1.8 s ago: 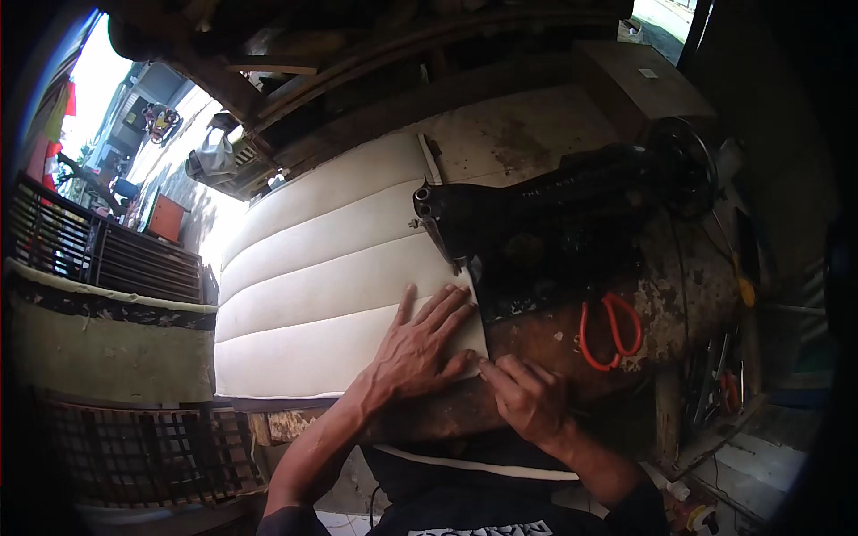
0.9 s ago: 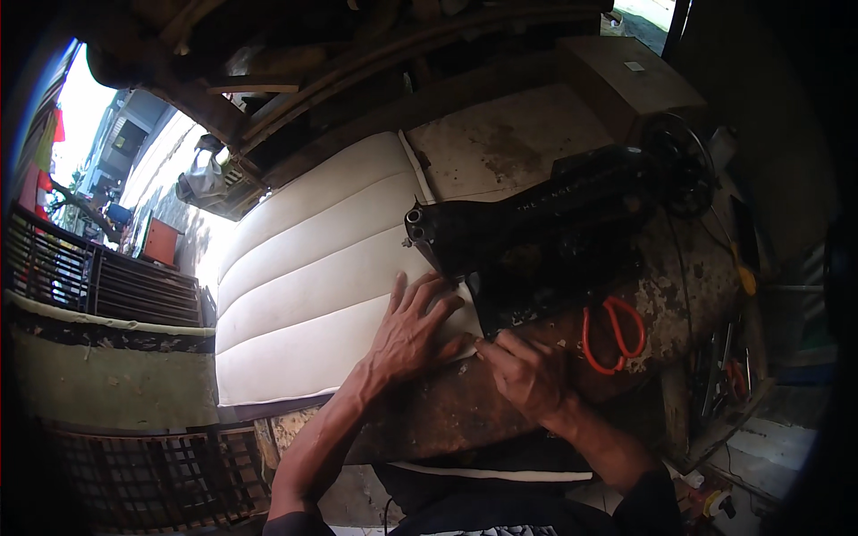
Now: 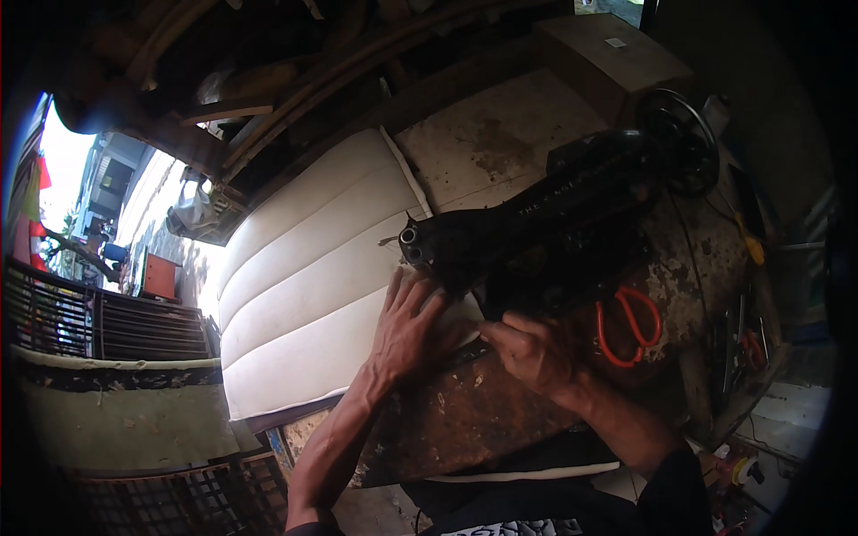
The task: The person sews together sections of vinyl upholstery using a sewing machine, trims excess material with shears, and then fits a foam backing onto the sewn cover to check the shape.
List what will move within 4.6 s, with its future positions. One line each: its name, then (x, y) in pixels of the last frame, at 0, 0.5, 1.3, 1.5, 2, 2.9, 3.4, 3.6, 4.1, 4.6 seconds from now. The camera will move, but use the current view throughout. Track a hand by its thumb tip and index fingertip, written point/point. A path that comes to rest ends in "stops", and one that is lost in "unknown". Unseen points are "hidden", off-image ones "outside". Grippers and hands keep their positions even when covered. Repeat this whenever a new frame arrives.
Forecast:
cream quilted vinyl seat cover: (332, 275) (335, 280) (338, 280) (334, 281) (333, 282) (309, 286) (317, 271) stops
left hand: (462, 332)/(449, 296) (458, 344)/(461, 332) (453, 361)/(466, 341) (453, 363)/(467, 339) (457, 358)/(471, 333) (462, 336)/(473, 316) (452, 328)/(460, 310) (448, 323)/(456, 304) stops
right hand: (491, 341)/(482, 331) (485, 380)/(478, 361) (483, 386)/(479, 363) (484, 387)/(478, 364) (498, 376)/(489, 341) (510, 342)/(492, 318) (508, 328)/(482, 303) (493, 287)/(478, 274) (462, 242)/(452, 226) (460, 243)/(449, 226)

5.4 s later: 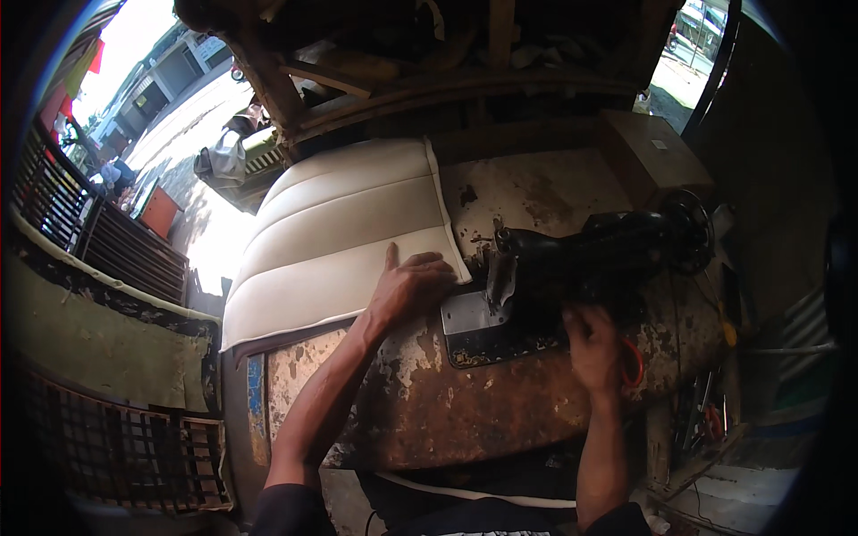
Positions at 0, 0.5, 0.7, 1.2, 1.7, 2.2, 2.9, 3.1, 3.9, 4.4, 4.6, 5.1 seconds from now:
cream quilted vinyl seat cover: (349, 234) (339, 224) (340, 225) (335, 228) (334, 268) stops
orange-handled shears: (631, 362) (599, 367) (499, 394) (452, 345) (483, 459) (546, 444) (555, 430) (528, 419) (538, 421) stops
left hand: (449, 291)/(453, 280) (434, 278)/(438, 270) (436, 278)/(438, 269) (430, 284)/(432, 275) (448, 302)/(454, 281) (458, 272)/(467, 272) outside (468, 504)/(483, 491) (485, 308)/(490, 296) (500, 351)/(499, 332) (533, 453)/(536, 442) (504, 485)/(522, 468)
right hand: (570, 316)/(570, 299) (605, 390)/(620, 341) (506, 422)/(506, 376) (463, 329)/(448, 335) (475, 476)/(480, 448) (527, 450)/(540, 424) (536, 433)/(557, 404) (543, 407)/(556, 375) (648, 188)/(649, 190) (692, 324)/(694, 319) (610, 409)/(613, 395) (580, 454)/(579, 447)

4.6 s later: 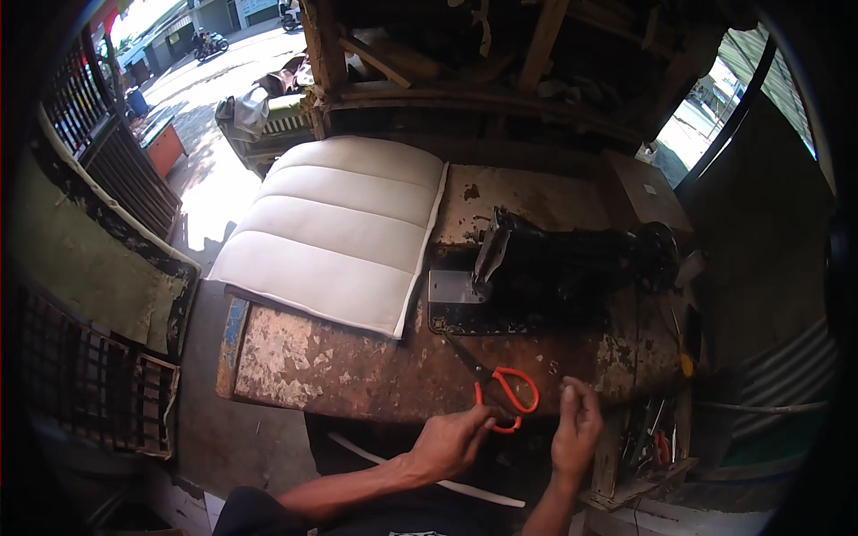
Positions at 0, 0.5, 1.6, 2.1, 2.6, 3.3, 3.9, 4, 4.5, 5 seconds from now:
orange-handled shears: (497, 389) (497, 389) (444, 470) (552, 365) (575, 366) stops
left hand: (491, 425)/(495, 416) (463, 446)/(484, 428) (401, 377)/(402, 375) (451, 306)/(452, 304) (475, 296)/(472, 295) (473, 291)/(481, 281) stops
right hand: (567, 394)/(571, 383) (537, 429)/(536, 422) (455, 463)/(430, 451) (537, 382)/(559, 350) (693, 232)/(695, 231) (662, 206)/(667, 218) (667, 210)/(671, 222) (668, 211)/(671, 223) (684, 199)/(688, 207) (494, 293)/(503, 289)

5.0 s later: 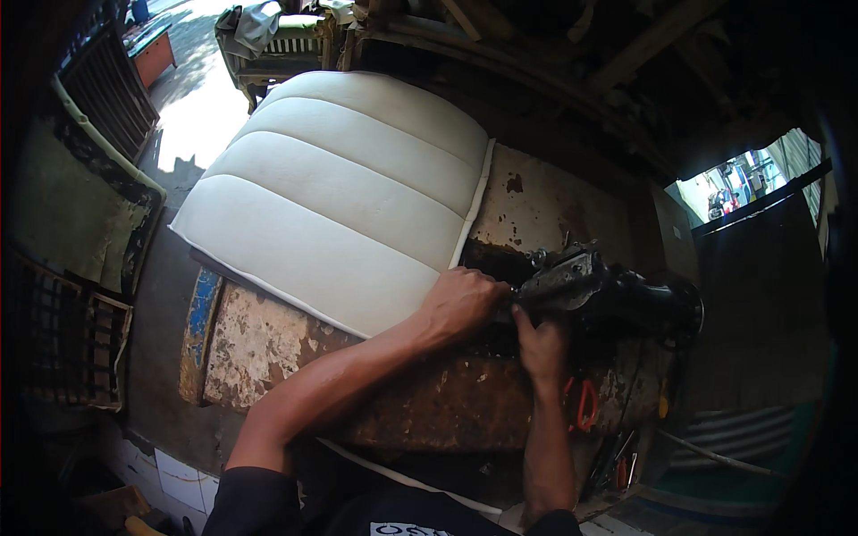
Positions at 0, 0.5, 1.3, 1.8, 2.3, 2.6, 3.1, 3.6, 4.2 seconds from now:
cream quilted vinyl seat cover: (342, 192) (342, 192) (342, 192) (342, 192) (339, 199) (305, 262) (278, 290) (282, 310) (201, 340)
left hand: (495, 302)/(498, 294) (490, 306)/(500, 294) (493, 365)/(495, 361) (384, 357)/(405, 328) (391, 333)/(402, 308) (407, 382)/(404, 349) (366, 445)/(375, 428) (238, 484)/(248, 531) unknown
right hand: (515, 307)/(522, 302) (520, 354)/(520, 355) (529, 394)/(523, 399) (562, 363)/(569, 349) (550, 411)/(567, 392) (419, 445)/(457, 396) (342, 483)/(406, 427) (483, 449)/(459, 428) (514, 362)/(475, 342)

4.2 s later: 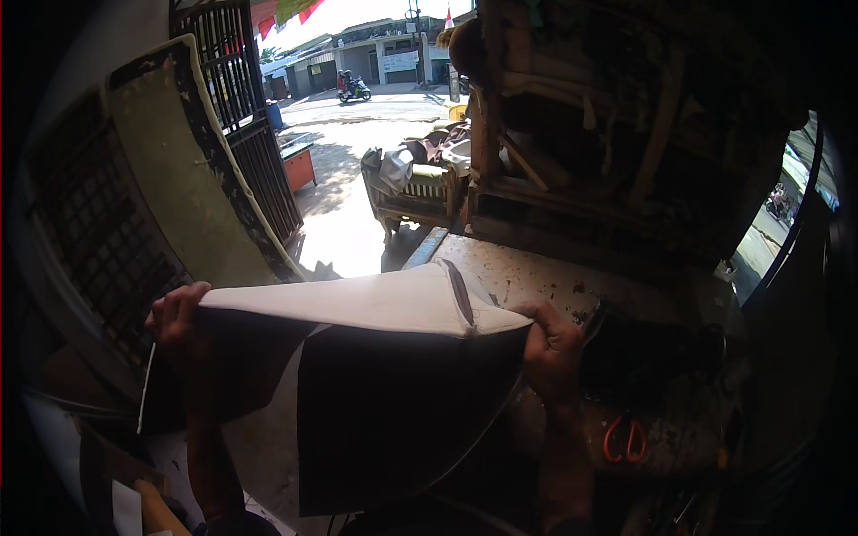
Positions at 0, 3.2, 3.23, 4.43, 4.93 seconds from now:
cream quilted vinyl seat cover: (362, 335) (391, 396) (388, 398) (411, 402) (411, 401)
left hand: (216, 309)/(207, 286) (516, 390)/(521, 360) (515, 390)/(520, 361) (549, 382)/(553, 362) (544, 388)/(554, 363)
right hand: (539, 328)/(517, 311) (501, 455)/(505, 463) (516, 430)/(517, 436) (564, 364)/(567, 366) (566, 361)/(571, 360)

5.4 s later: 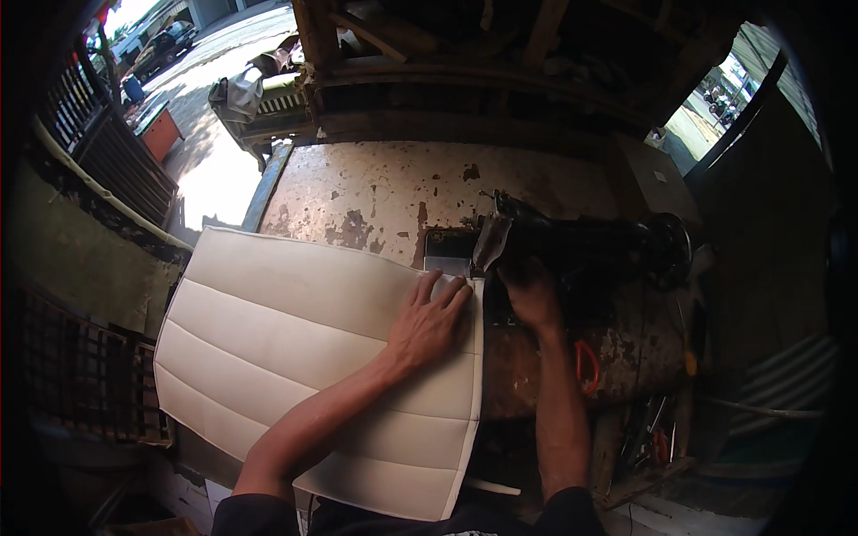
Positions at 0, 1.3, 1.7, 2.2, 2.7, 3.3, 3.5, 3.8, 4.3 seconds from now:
left hand: (462, 320)/(465, 284) (467, 318)/(474, 276) (466, 320)/(475, 283) (472, 315)/(485, 278) (462, 315)/(471, 278) (460, 318)/(475, 284) (461, 327)/(477, 297) (464, 323)/(477, 293) (450, 339)/(469, 307)
right hand: (492, 271)/(497, 271) (506, 276)/(510, 272) (498, 259)/(504, 250) (508, 241)/(510, 221) (489, 254)/(486, 228) (495, 249)/(492, 224) (497, 249)/(496, 226) (497, 261)/(498, 233) (477, 355)/(480, 333)

